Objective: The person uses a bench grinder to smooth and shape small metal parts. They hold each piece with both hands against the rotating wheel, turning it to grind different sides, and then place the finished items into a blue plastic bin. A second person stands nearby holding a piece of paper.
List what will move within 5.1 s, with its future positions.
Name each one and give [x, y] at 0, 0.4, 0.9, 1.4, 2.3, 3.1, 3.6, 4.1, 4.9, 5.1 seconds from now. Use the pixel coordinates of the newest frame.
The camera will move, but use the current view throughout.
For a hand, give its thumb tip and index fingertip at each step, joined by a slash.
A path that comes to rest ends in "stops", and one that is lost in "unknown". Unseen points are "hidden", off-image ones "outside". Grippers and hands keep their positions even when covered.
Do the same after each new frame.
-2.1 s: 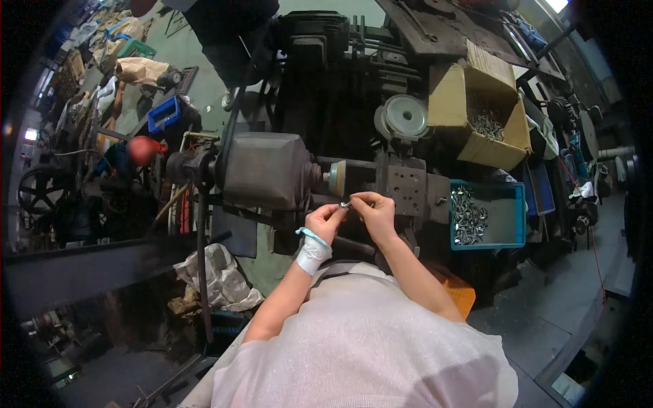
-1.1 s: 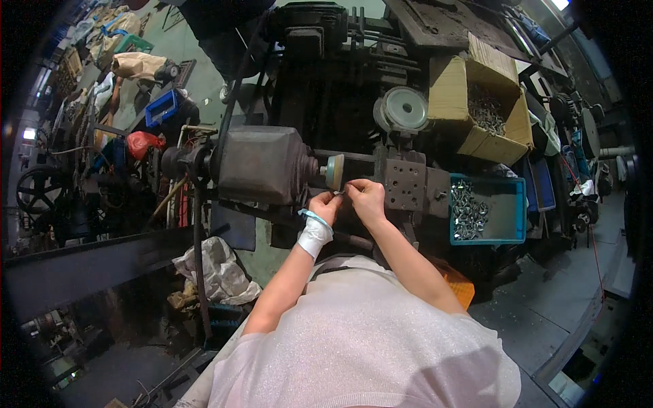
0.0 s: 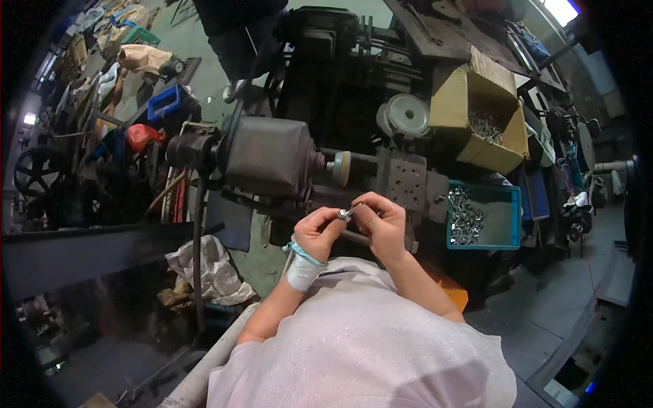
small shiny metal part: [346, 214] [413, 209] hidden hidden hidden hidden hidden hidden hidden hidden
small shiny metal part: hidden [311, 240] [317, 228] [342, 222] [333, 228] [346, 200] [343, 190] stops
left hand: [337, 216]/[340, 216] [309, 226]/[313, 222] [311, 225]/[317, 225] [335, 218]/[336, 215] [328, 231]/[331, 229] [347, 204]/[349, 206] [344, 194]/[344, 199] stops
right hand: [360, 208]/[358, 206] [418, 192]/[414, 191] [466, 145]/[456, 144] [346, 225]/[346, 220] [338, 224]/[338, 222] [354, 193]/[352, 192] [349, 184]/[350, 184] stops

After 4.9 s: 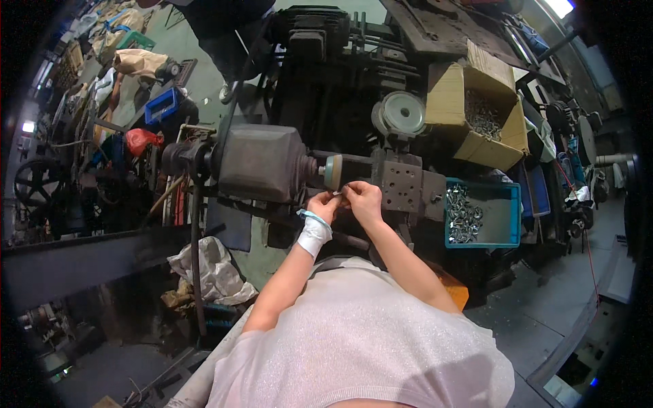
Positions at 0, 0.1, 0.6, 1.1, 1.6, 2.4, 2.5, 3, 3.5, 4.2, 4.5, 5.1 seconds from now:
small shiny metal part: [338, 192] [337, 191] [344, 196] [333, 213] [339, 198] [339, 194] [341, 197] [339, 197] [340, 191] [337, 196] [337, 189] [338, 202]
left hand: [339, 195]/[339, 199] [339, 193]/[340, 197] [334, 203]/[338, 201] [325, 210]/[334, 208] [340, 202]/[343, 206] [337, 198]/[341, 202] [333, 205]/[339, 208] [340, 201]/[340, 201] [342, 193]/[344, 197] [337, 199]/[339, 199] [337, 192]/[339, 194] [337, 206]/[340, 202]
right hand: [346, 188]/[345, 189] [345, 187]/[344, 187] [354, 190]/[353, 189] [339, 215]/[337, 208] [347, 193]/[346, 194] [347, 190]/[344, 188] [350, 194]/[347, 191] [348, 193]/[346, 192] [350, 186]/[348, 185] [347, 192]/[346, 190] [347, 185]/[345, 182] [349, 201]/[348, 198]

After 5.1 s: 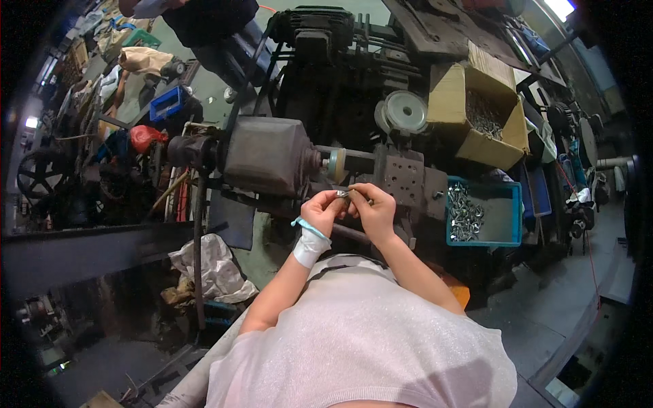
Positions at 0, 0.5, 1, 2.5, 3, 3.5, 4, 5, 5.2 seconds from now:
small shiny metal part: [342, 194] [389, 204] hidden hidden hidden hidden hidden hidden hidden
handful of small metal parts: hidden hidden hidden [456, 202] [455, 204] [453, 204] [473, 209] [471, 212] [431, 237]
left hand: [340, 198]/[343, 195] [334, 212]/[337, 209] [315, 224]/[318, 222] [341, 252]/[342, 251] [339, 258]/[340, 256] [343, 253]/[346, 251] [344, 248]/[347, 245] [425, 213]/[434, 213] [416, 212]/[440, 212]
right hand: [352, 193]/[351, 190] [395, 194]/[391, 193] [504, 146]/[502, 147] [448, 210]/[449, 198] [448, 210]/[451, 201] [448, 208]/[450, 202] [478, 203]/[472, 201] [470, 205]/[464, 204] [442, 247]/[447, 236]

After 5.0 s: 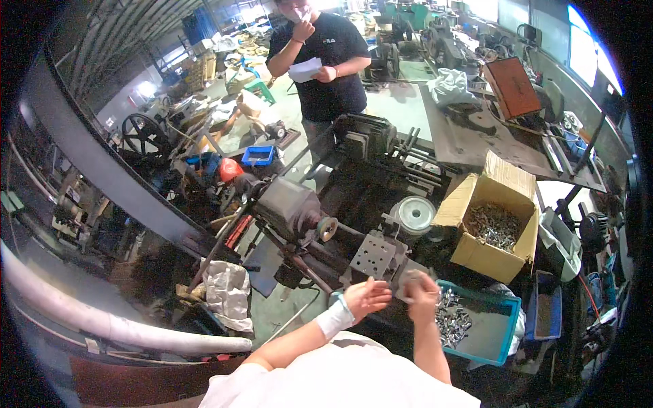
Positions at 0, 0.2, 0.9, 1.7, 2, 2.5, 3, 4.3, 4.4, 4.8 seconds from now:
handful of small metal parts: [413, 288] [362, 291] [336, 303] hidden hidden hidden hidden [313, 267] hidden hidden
small shiny metal part: hidden hidden [339, 289] [297, 281] [307, 280] [323, 261] [332, 252] [329, 254] [329, 256] [331, 251]
left hand: [371, 277]/[385, 284] [363, 273]/[386, 281] [337, 285]/[348, 283] [296, 287]/[303, 286] [305, 282]/[310, 282] [323, 264]/[325, 266] [331, 252]/[334, 256] [325, 254]/[325, 259] [327, 255]/[327, 259] [330, 253]/[330, 256]
right hand: [411, 280]/[408, 279] [362, 296]/[366, 286] [339, 292]/[338, 280] [295, 283]/[300, 282] [308, 279]/[312, 278] [329, 257]/[329, 259] [341, 249]/[342, 251] [335, 252]/[335, 251] [336, 252]/[336, 254] [339, 248]/[340, 249]

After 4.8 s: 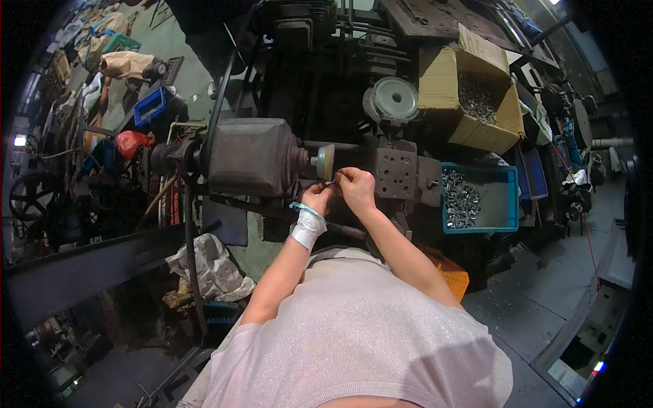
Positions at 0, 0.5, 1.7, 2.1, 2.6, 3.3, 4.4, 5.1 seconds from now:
small shiny metal part: hidden hidden [337, 197] [333, 192] [331, 182] [335, 191] [331, 182] hidden
left hand: [332, 186]/[332, 189] [329, 187]/[334, 192] [336, 202]/[338, 198] [337, 197]/[337, 199] [334, 183]/[334, 192] [325, 190]/[333, 201] [333, 183]/[334, 188] [320, 200]/[324, 191]
right hand: [339, 175]/[338, 174] [344, 177]/[341, 176] [343, 198]/[340, 201] [341, 187]/[340, 186] [339, 175]/[337, 174] [342, 186]/[338, 183] [340, 173]/[338, 172] [334, 209]/[335, 213]

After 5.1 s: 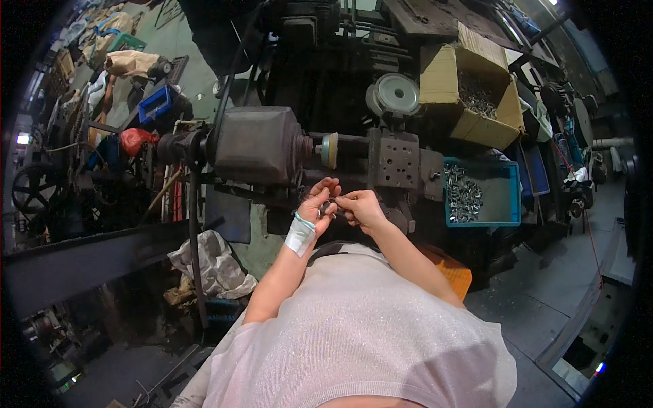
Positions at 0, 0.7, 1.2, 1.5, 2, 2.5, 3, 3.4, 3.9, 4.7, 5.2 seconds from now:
small shiny metal part: [333, 200] [338, 181] [334, 173] [334, 171] [340, 178] [336, 173] [336, 172] [366, 192] hidden hidden hidden
small shiny metal part: hidden hidden hidden hidden hidden hidden hidden hidden [337, 185] [335, 171] [337, 174]
left hand: [324, 188]/[328, 180] [337, 185]/[339, 188] [337, 174]/[338, 180] [337, 174]/[339, 175] [332, 175]/[341, 185] [339, 175]/[340, 180] [338, 174]/[340, 177] [322, 175]/[338, 176] [331, 184]/[338, 182] [338, 175]/[338, 180] [337, 178]/[340, 184]
right hand: [338, 198]/[338, 203] [345, 176]/[345, 176] [343, 165]/[343, 165] [342, 163]/[340, 163] [348, 174]/[345, 171] [345, 168]/[343, 165] [343, 165]/[342, 163] [357, 174]/[354, 174] [346, 182]/[345, 180] [344, 163]/[344, 163] [345, 167]/[344, 166]

